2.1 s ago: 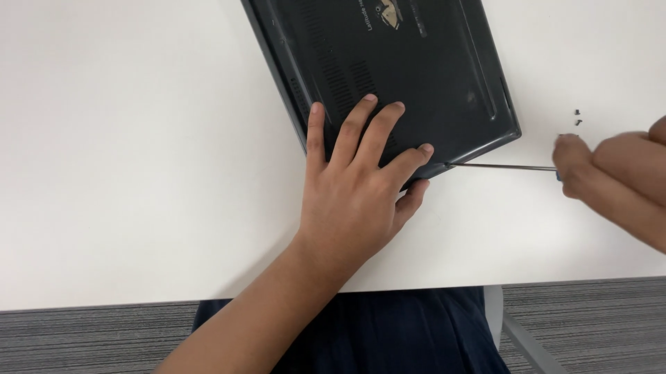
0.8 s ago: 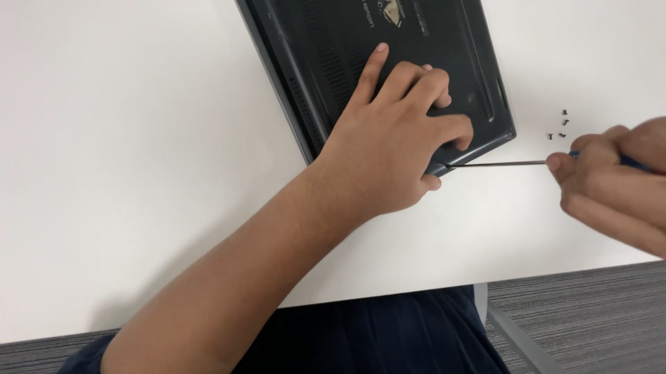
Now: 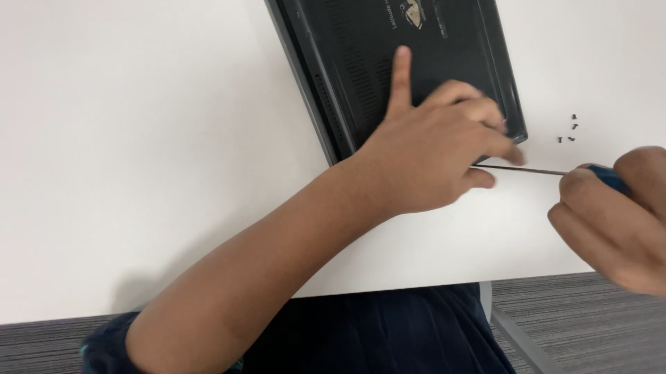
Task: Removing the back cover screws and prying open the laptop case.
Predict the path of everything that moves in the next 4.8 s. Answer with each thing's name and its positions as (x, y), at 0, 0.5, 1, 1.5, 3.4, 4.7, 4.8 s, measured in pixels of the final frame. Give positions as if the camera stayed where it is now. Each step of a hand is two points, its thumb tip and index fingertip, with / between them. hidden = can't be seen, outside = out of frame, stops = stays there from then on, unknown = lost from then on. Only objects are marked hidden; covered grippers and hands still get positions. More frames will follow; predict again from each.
black laptop: (401, 62) (400, 64) (400, 71) (394, 71) (398, 74) (388, 72) (388, 69)
blue-handled screwdriver: (562, 173) (576, 155) (561, 171) (574, 156) (589, 153) (604, 163) (553, 189)
left hand: (488, 184)/(515, 166) (509, 172)/(504, 177) (511, 174)/(522, 166) (507, 168)/(514, 164) (510, 167)/(516, 161) (468, 129)/(534, 104) (467, 127)/(536, 98)
right hand: (576, 213)/(600, 203) (578, 174)/(596, 164) (587, 196)/(573, 187) (589, 174)/(602, 174) (637, 179)/(642, 175) (580, 203)/(584, 196) (559, 212)/(563, 202)

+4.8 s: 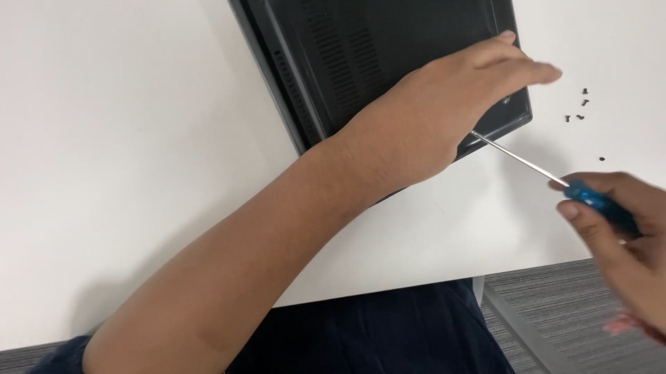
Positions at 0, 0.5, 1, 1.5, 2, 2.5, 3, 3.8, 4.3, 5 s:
black laptop: (383, 44) (384, 49) (383, 54) (395, 55) (391, 59) (384, 67) (387, 66) (386, 67) (385, 69) (384, 71)
blue-handled screwdriver: (557, 180) (489, 162) (497, 151) (528, 113) (486, 156) (463, 174) (471, 169) (459, 190) (458, 192) (503, 158)
left hand: (469, 112)/(549, 80) (467, 114)/(538, 27) (466, 99)/(520, 57) (476, 137)/(485, 132) (468, 130)/(476, 131) (464, 137)/(469, 131) (462, 135)/(466, 130) (460, 138)/(468, 130) (461, 140)/(470, 132) (458, 139)/(463, 133)
right hand: (562, 205)/(566, 194) (464, 177)/(483, 163) (486, 169)/(489, 163) (515, 129)/(524, 128) (479, 162)/(493, 152) (464, 166)/(475, 157) (461, 170)/(473, 158) (468, 173)/(478, 159) (464, 172)/(473, 162) (460, 165)/(471, 158)

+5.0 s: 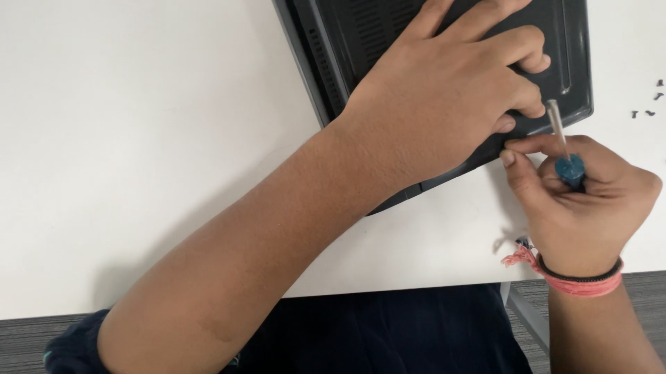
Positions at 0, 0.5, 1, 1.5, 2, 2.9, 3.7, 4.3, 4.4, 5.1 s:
black laptop: (433, 44) (431, 46) (437, 33) outside outside outside outside outside outside outside
blue-handled screwdriver: (563, 145) (536, 163) (596, 123) outside outside (502, 151) (479, 174) (516, 142) (533, 129) (538, 115)
small black screw: hidden hidden (552, 146) (663, 111) (644, 115) hidden hidden hidden hidden hidden
left hand: (513, 123)/(519, 116) (513, 121)/(521, 111) (516, 125)/(519, 117) (506, 176)/(589, 95) (495, 153)/(561, 93) (502, 156)/(525, 117) (488, 154)/(501, 115) (480, 154)/(495, 120) (476, 156)/(491, 123) (474, 155)/(486, 123)
right hand: (510, 152)/(525, 144) (514, 158)/(528, 153) (565, 149)/(565, 153) outside/(653, 120) (655, 119)/(661, 116) (520, 152)/(540, 127) (506, 159)/(519, 134) (498, 146)/(512, 132) (500, 142)/(512, 125) (500, 137)/(509, 125)

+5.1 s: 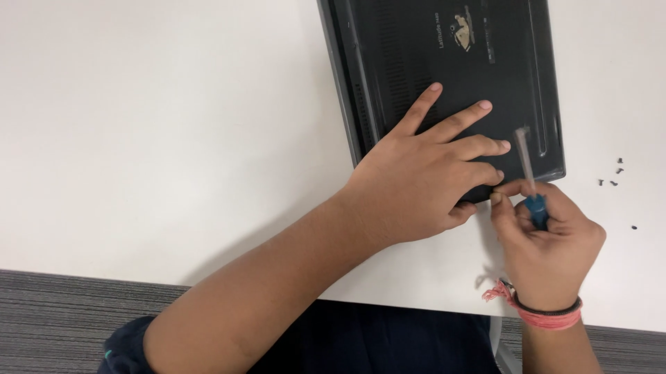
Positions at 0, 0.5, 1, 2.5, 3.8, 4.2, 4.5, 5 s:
black laptop: (445, 68) (446, 65) (450, 62) (480, 47) (483, 83) (487, 83) (491, 81) (493, 59)
blue-handled screwdriver: (531, 182) (502, 197) (502, 200) outside (587, 191) (566, 180) (564, 169) (556, 174)
left hand: (472, 213)/(484, 186) (466, 208)/(481, 185) (464, 201)/(490, 178) (451, 207)/(476, 190) (461, 197)/(456, 201) (473, 211)/(483, 189) (471, 208)/(485, 189) (473, 210)/(495, 192)
right hand: (497, 197)/(505, 188) (500, 193)/(508, 190) (500, 194)/(508, 182) (636, 219)/(630, 215) (566, 214)/(569, 216) (559, 207)/(555, 207) (562, 197)/(542, 192) (551, 202)/(526, 199)

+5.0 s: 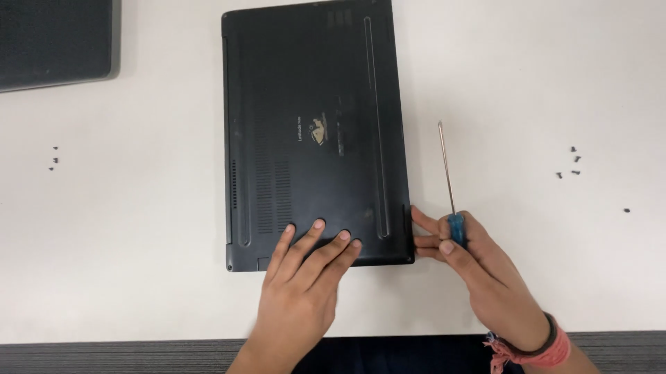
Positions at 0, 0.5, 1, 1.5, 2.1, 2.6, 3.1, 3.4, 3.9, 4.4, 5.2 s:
black laptop: (315, 133) (297, 139) (288, 146) (299, 147) (269, 144) (291, 110) (280, 126) (289, 137) (278, 125) (269, 142) (270, 144)
blue-handled screwdriver: (452, 199) (420, 212) (312, 68) outside (421, 134) (412, 238) (420, 169) (406, 192) (319, 193) (266, 218) (251, 214)
small black screw: hidden hidden hidden hidden hidden hidden hidden hidden (336, 218) (288, 223) hidden
left hand: (344, 270)/(359, 248) (375, 274)/(373, 238) (363, 283)/(368, 247) (359, 299)/(368, 262) (229, 269)/(209, 238) (192, 170)/(162, 123) (184, 154)/(147, 97) (192, 152)/(149, 103) (199, 137)/(127, 96) (191, 132)/(152, 119) (188, 131)/(159, 124)
right hand: (449, 234)/(430, 233) (441, 235)/(426, 238) (374, 91)/(380, 98) (360, 12)/(376, 10) (451, 147)/(451, 158) (450, 253)/(435, 257) (480, 116)/(468, 132) (477, 141)/(451, 137) (408, 194)/(412, 190) (363, 209)/(372, 195) (352, 204)/(361, 194)

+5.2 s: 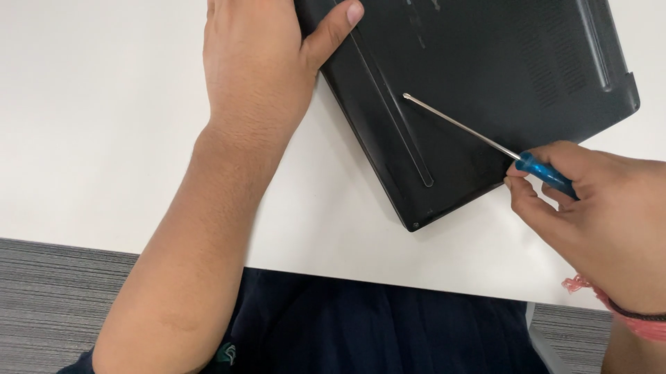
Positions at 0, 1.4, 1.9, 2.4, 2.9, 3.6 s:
blue-handled screwdriver: (505, 151) (508, 209) (586, 150) outside outside outside
left hand: (359, 18)/outside (356, 19)/outside (353, 21)/outside (353, 23)/outside (364, 35)/(412, 32) (493, 182)/(523, 149)
right hand: (513, 177)/(529, 168) (509, 183)/(529, 181) (541, 177)/(550, 167) (632, 214)/(638, 204) (552, 205)/(577, 198) (517, 179)/(531, 173)

